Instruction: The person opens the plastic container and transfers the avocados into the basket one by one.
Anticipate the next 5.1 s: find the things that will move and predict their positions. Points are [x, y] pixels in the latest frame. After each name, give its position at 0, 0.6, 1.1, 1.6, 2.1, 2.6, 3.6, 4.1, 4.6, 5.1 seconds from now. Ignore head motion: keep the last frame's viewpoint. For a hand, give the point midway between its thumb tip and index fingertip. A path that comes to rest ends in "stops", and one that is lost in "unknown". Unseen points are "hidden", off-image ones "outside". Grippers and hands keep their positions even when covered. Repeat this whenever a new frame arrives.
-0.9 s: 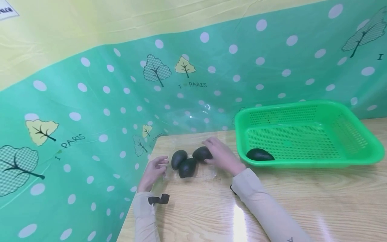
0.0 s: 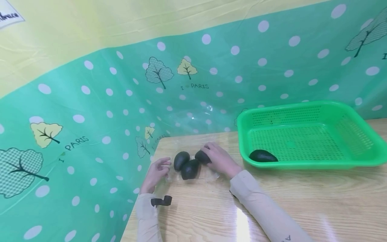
dark avocado: [204, 157] [203, 157] [203, 155] [202, 153] [202, 151] [206, 148] [221, 138] [231, 133] [238, 133] [243, 134]
right hand: [202, 158] [201, 157] [201, 156] [200, 154] [202, 151] [206, 148] [220, 139] [229, 135] [237, 133] [243, 134]

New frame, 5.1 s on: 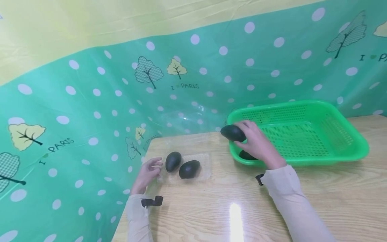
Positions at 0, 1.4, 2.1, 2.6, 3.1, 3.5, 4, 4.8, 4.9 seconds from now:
dark avocado: [233, 133] [247, 137] [249, 139] [252, 140] [253, 141] stops
right hand: [233, 133] [247, 136] [250, 138] [251, 138] [252, 139] [251, 139] [248, 136] [228, 131] [225, 132]

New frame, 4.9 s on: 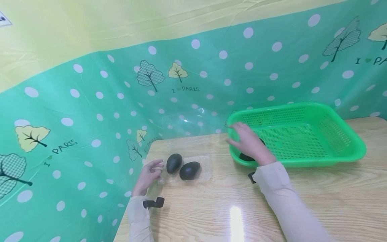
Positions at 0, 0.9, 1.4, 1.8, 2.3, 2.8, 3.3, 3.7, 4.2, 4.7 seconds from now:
right hand: [225, 133] [209, 142] [202, 148] [199, 153] [192, 159] [187, 167] [185, 170] [186, 170] [187, 172] [187, 175]

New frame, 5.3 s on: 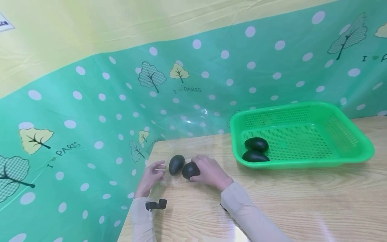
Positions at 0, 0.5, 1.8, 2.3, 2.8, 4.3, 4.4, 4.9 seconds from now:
dark avocado: [192, 171] [196, 165] [230, 148] [248, 144] [256, 145] [271, 146] [271, 147] [272, 150]
right hand: [189, 173] [192, 166] [227, 149] [245, 145] [254, 145] [270, 148] stops

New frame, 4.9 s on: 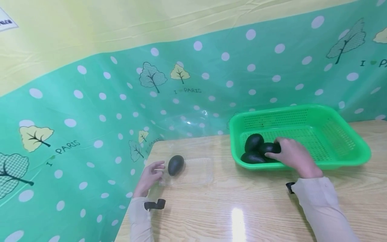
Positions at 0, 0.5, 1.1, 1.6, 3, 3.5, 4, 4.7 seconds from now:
right hand: [270, 152] [270, 148] [258, 139] [235, 140] [192, 160] [186, 163] [176, 164] [170, 167]

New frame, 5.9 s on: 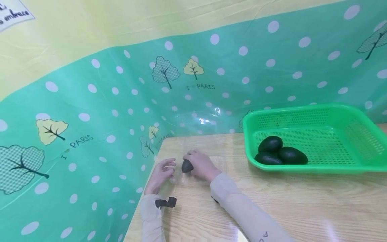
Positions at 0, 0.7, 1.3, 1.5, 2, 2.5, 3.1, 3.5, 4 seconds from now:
dark avocado: [188, 165] [193, 158] [205, 149] [211, 146] [225, 141] [245, 138] [270, 134] [287, 135] [302, 138]
right hand: [185, 166] [189, 161] [203, 150] [208, 147] [222, 141] [242, 138] [267, 134] [284, 134] [301, 137]

